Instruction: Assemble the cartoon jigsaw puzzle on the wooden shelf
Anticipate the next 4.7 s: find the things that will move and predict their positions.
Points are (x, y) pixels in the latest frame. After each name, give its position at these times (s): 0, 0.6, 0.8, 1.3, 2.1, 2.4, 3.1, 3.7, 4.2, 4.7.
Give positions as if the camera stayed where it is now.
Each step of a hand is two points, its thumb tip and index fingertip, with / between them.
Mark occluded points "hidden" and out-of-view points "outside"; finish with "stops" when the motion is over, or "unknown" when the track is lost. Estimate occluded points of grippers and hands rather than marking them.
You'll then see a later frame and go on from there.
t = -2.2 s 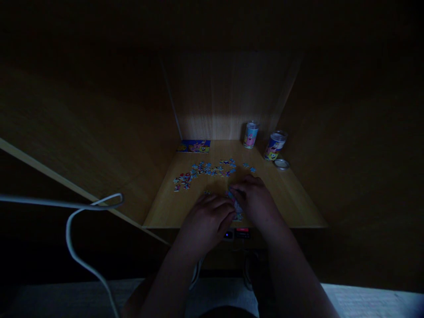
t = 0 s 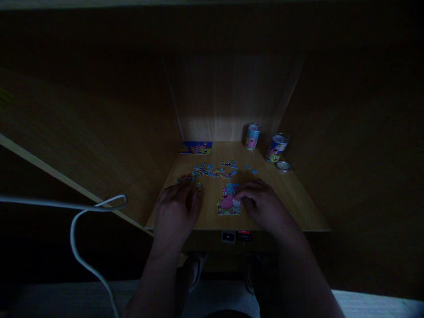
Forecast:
partly assembled cartoon jigsaw puzzle: (229, 201) (229, 201) (229, 201) (229, 201) (233, 198) (231, 192) stops
left hand: (195, 193)/(195, 187) (170, 202)/(177, 182) (178, 193)/(181, 191) (183, 192)/(184, 193) (229, 206)/(231, 207) (235, 211)/(237, 212) (234, 211)/(237, 209) (234, 212)/(239, 209) (235, 213)/(240, 209) (235, 215)/(242, 206)
right hand: (245, 196)/(234, 202) (246, 196)/(234, 201) (246, 197)/(234, 201) (244, 197)/(235, 201) (239, 197)/(235, 198) (242, 193)/(240, 194) (243, 199)/(237, 198) stops

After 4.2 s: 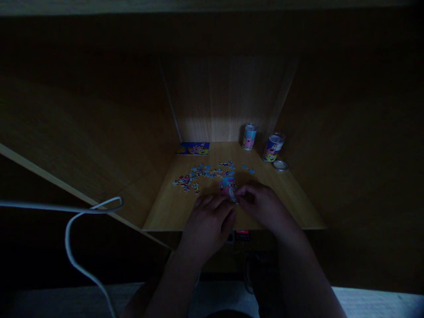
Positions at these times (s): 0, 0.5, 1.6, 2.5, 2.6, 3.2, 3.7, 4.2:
partly assembled cartoon jigsaw puzzle: (228, 191) (228, 190) (232, 194) (233, 196) (232, 196) (231, 199) stops
small yellow jigsaw fragment: (196, 187) (196, 187) (196, 187) (203, 188) (204, 188) (218, 202) stops
left hand: (233, 214)/(238, 209) (234, 215)/(240, 206) (235, 216)/(238, 216) (202, 197)/(202, 194) (206, 200)/(207, 198) (212, 203)/(216, 203) stops
right hand: (240, 197)/(236, 199) (240, 195)/(237, 198) (242, 189)/(236, 187) (238, 195)/(230, 194) (237, 195)/(230, 194) (236, 199)/(229, 198) stops

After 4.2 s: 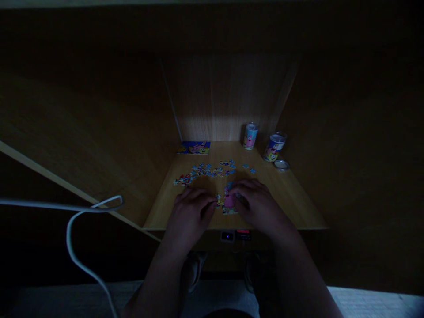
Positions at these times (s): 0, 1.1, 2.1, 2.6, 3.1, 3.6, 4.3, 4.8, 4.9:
left hand: (214, 203)/(217, 204) (219, 208)/(219, 206) (219, 207)/(220, 206) (218, 207)/(220, 207) (220, 208)/(223, 209) (220, 208)/(223, 209) (225, 213)/(231, 205) (214, 211)/(226, 203) (215, 211)/(228, 203)

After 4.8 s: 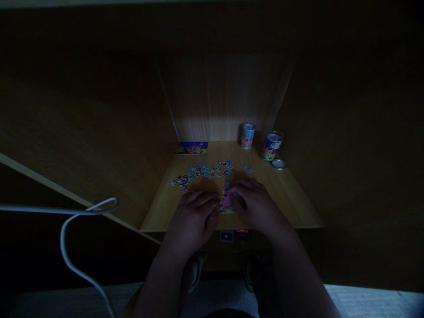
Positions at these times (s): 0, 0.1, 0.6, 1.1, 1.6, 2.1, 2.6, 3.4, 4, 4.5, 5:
yellow and white jigsaw piece: hidden hidden hidden hidden hidden hidden hidden (210, 190) (214, 195) (217, 195) (224, 189)
left hand: (212, 211)/(224, 204) (213, 211)/(225, 204) (216, 213)/(226, 205) (218, 211)/(222, 200) (220, 194)/(222, 179) (215, 191)/(217, 174) (212, 184)/(216, 172) (203, 190)/(206, 190) (212, 193)/(217, 195) (213, 194)/(218, 185) (216, 207)/(223, 204)
right hand: (233, 199)/(228, 198) (233, 200)/(227, 198) (233, 200)/(227, 197) (233, 200)/(228, 197) (236, 193)/(231, 194) (236, 196)/(230, 195) (236, 196)/(230, 196) (236, 196)/(230, 197) (234, 195)/(228, 196) (221, 198)/(218, 196) (228, 191)/(222, 188)

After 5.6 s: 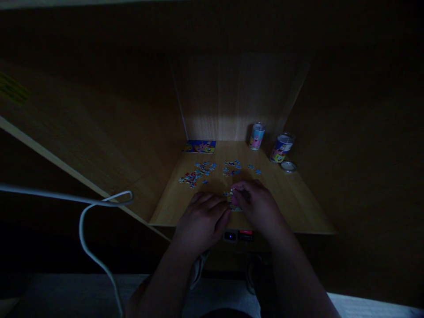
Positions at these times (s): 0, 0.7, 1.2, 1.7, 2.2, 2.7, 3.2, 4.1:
yellow and white jigsaw piece: (232, 192) (228, 194) (229, 193) (229, 192) (230, 189) (225, 194) stops
left hand: (228, 212)/(233, 211) (228, 212)/(232, 211) (229, 212)/(233, 211) (229, 213)/(234, 210) (223, 204)/(228, 199) (225, 203)/(224, 196) (224, 202)/(226, 195) (220, 199)/(225, 198)
right hand: (235, 191)/(231, 193) (232, 195)/(226, 192) (235, 191)/(230, 190) (234, 194)/(232, 194) (234, 192)/(233, 192) (228, 197)/(229, 197) (229, 199)/(229, 197) (234, 197)/(226, 201)

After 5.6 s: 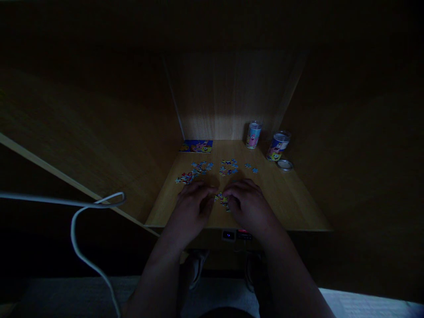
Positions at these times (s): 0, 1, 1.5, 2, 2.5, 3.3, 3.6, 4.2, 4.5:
left hand: (211, 198)/(219, 193) (212, 198)/(216, 195) (212, 198)/(218, 197) (215, 199)/(220, 197) (217, 196)/(218, 195) (220, 199)/(223, 200) (219, 200)/(225, 199) (224, 208)/(229, 203) (225, 210)/(230, 203)
right hand: (229, 196)/(223, 200) (230, 196)/(223, 200) (230, 196)/(223, 199) (230, 197)/(223, 199) (229, 197)/(222, 200) (230, 197)/(223, 199) (240, 191)/(229, 190) (246, 193)/(235, 196) (246, 196)/(232, 195)

